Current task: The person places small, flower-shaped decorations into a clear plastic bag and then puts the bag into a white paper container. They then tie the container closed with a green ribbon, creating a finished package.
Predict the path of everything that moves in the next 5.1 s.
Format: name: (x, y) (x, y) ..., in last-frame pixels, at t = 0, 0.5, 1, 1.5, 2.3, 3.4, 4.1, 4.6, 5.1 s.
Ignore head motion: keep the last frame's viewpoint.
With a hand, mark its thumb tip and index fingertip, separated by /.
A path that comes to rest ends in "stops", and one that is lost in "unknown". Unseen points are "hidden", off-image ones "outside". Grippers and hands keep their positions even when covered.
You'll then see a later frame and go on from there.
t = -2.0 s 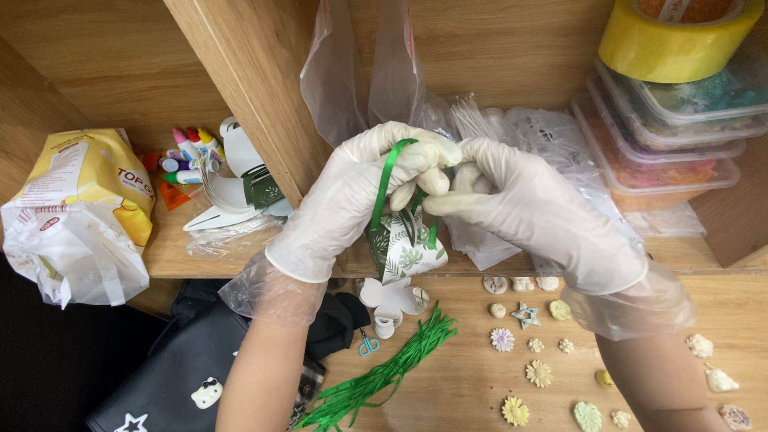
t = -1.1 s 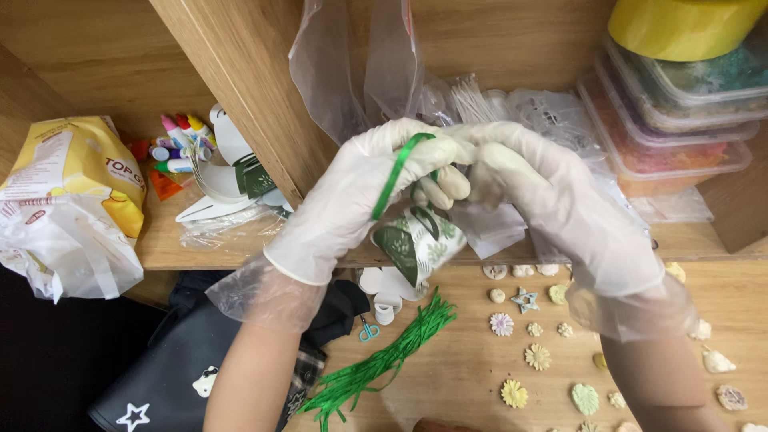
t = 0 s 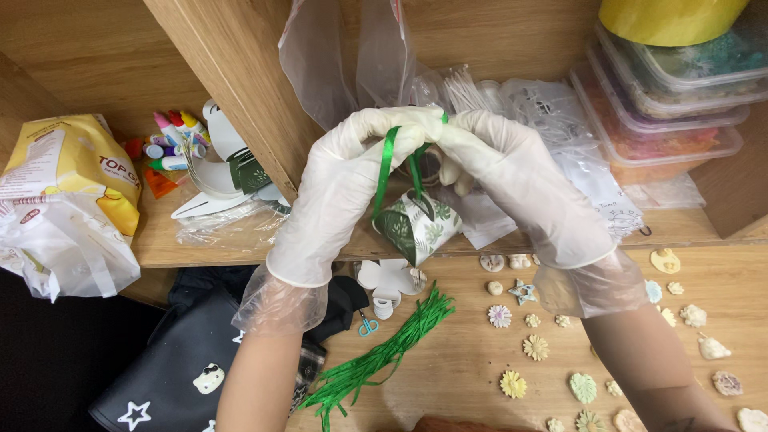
white and green leaf-patterned paper gift box: (416, 226) (409, 218) (419, 232) (417, 225) (404, 223) (401, 218) (414, 211) (409, 215) (441, 219)
green ribbon strand: (390, 156) (408, 175) (429, 169) (424, 177) (415, 197) (398, 200) (411, 189) (421, 190) (434, 192)
left hand: (412, 132)/(419, 123) (430, 159)/(438, 147) (436, 177)/(446, 160) (391, 209)/(395, 183) (351, 253)/(346, 233) (411, 247)/(353, 193) (389, 237)/(378, 209) (370, 237)/(375, 217) (415, 216)/(415, 209)
right hand: (441, 134)/(435, 153) (448, 109)/(437, 149) (438, 129)/(431, 142) (457, 125)/(464, 139) (476, 143)/(485, 156) (435, 185)/(434, 162) (450, 193)/(453, 179) (463, 169)/(467, 151) (444, 140)/(446, 122)

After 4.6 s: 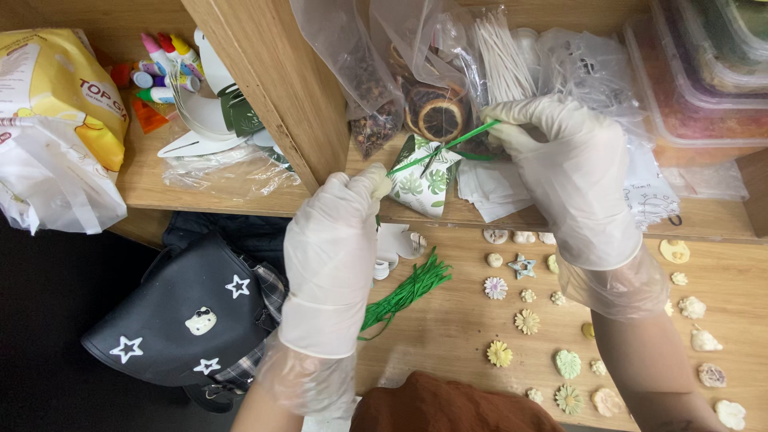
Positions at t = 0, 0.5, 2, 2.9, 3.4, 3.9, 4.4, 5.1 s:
white and green leaf-patterned paper gift box: (422, 176) (461, 185) (442, 204) (437, 201) (441, 210) (449, 213) (452, 214) (445, 224)
green ribbon strand: (439, 149) (456, 152) (436, 150) (443, 144) (431, 152) (431, 159) (436, 170) (432, 199)
left hand: (376, 197)/(383, 175) (433, 179)/(432, 171) (435, 160)/(420, 155) (428, 161)/(435, 141) (445, 170)/(448, 151) (449, 177)/(448, 161) (453, 186)/(451, 172) (438, 210)/(434, 188)
right hand: (492, 127)/(499, 107) (476, 89)/(481, 67) (469, 140)/(459, 132) (463, 142)/(442, 131) (441, 162)/(422, 154) (436, 166)/(411, 158) (472, 163)/(443, 142) (469, 189)/(439, 160)

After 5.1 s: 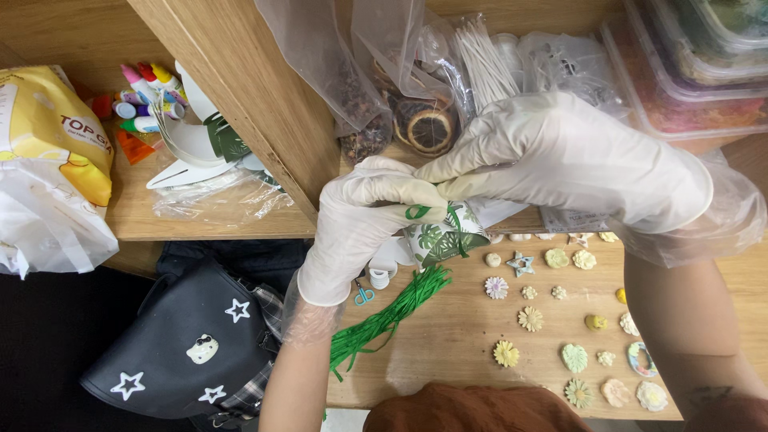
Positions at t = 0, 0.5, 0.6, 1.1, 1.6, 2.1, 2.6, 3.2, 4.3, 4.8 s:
white and green leaf-patterned paper gift box: (446, 235) (440, 227) (438, 222) (439, 201) (439, 202) (435, 199) (435, 201) (434, 203) (435, 226) (453, 223)
green ribbon strand: (432, 211) (440, 187) (440, 178) (429, 146) (440, 153) (441, 153) (439, 161) (414, 158) (441, 181) (433, 169)
left hand: (438, 220)/(433, 200) (430, 195)/(427, 180) (427, 180)/(425, 169) (424, 150)/(413, 141) (429, 157)/(427, 133) (429, 161)/(424, 138) (431, 163)/(427, 142) (426, 161)/(424, 149) (440, 182)/(440, 147) (434, 173)/(427, 132)
right hand: (468, 199)/(436, 172) (449, 168)/(440, 151) (440, 154)/(436, 140) (450, 148)/(452, 134) (454, 168)/(460, 154) (465, 160)/(465, 171) (457, 172)/(461, 174) (442, 169)/(439, 144) (450, 206)/(435, 145) (448, 190)/(448, 178)

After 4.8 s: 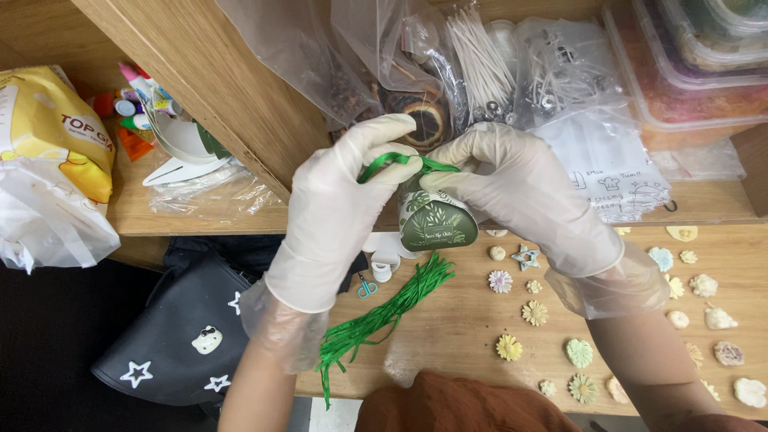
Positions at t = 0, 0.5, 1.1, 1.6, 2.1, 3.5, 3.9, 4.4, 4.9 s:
white and green leaf-patterned paper gift box: (437, 218) (434, 218) (426, 222) (399, 222) (403, 241) (433, 213) (428, 196) (425, 208) (447, 197)
green ribbon strand: (415, 163) (411, 162) (408, 175) (384, 196) (393, 200) (429, 173) (429, 157) (419, 175) (439, 163)
left hand: (415, 168)/(406, 126) (421, 164)/(401, 124) (406, 178)/(400, 140) (380, 206)/(364, 176) (387, 208)/(373, 174) (414, 175)/(399, 169) (391, 168)/(382, 159) (382, 171)/(375, 159) (444, 285)/(397, 227)
right hand: (433, 184)/(434, 172) (437, 172)/(433, 167) (424, 172)/(429, 154) (433, 191)/(421, 160) (405, 193)/(406, 179) (441, 157)/(434, 168) (474, 150)/(468, 158) (465, 167)/(463, 144) (508, 197)/(602, 133)

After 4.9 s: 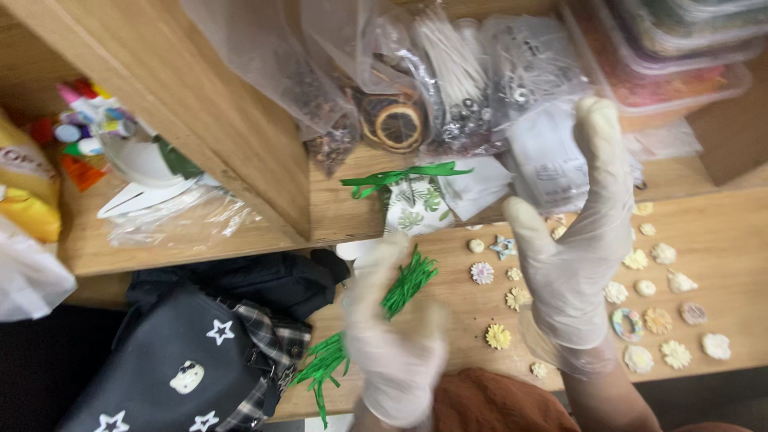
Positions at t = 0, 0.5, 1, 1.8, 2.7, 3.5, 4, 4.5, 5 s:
left hand: (445, 294)/(389, 239) (723, 338)/(720, 236) (725, 431)/(696, 347) outside outside outside outside/(560, 254) outside/(58, 431) (126, 426)/(224, 295)
right hand: (501, 197)/(589, 125) (678, 269)/outside outside outside outside (630, 406)/(627, 318) (467, 407)/(460, 333) outside/(336, 395) (377, 208)/(405, 196)

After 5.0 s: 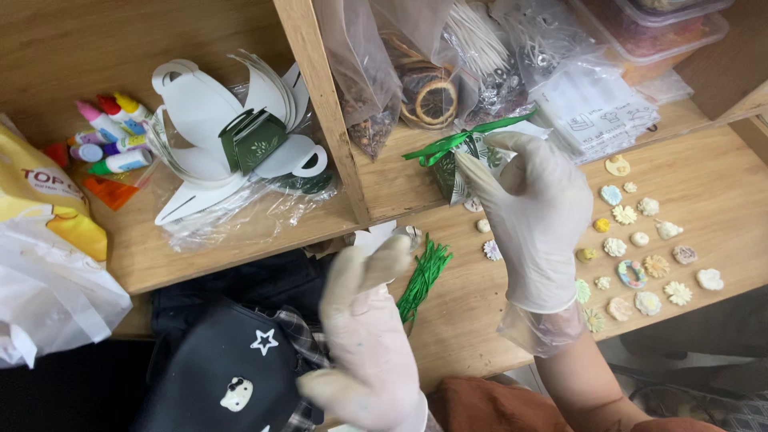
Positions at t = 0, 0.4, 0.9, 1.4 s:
white and green leaf-patterned paper gift box: (461, 170) (477, 209) (553, 338) (574, 361)
green ribbon strand: (458, 139) (489, 190) (574, 303) (619, 333)
left hand: (305, 387)/(354, 253) (526, 251)/(460, 183) (610, 293)/(619, 295) (660, 312)/(665, 324)
right hand: (463, 162)/(491, 145) (509, 209)/(520, 201) (605, 325)/(618, 331) (673, 358)/(673, 357)

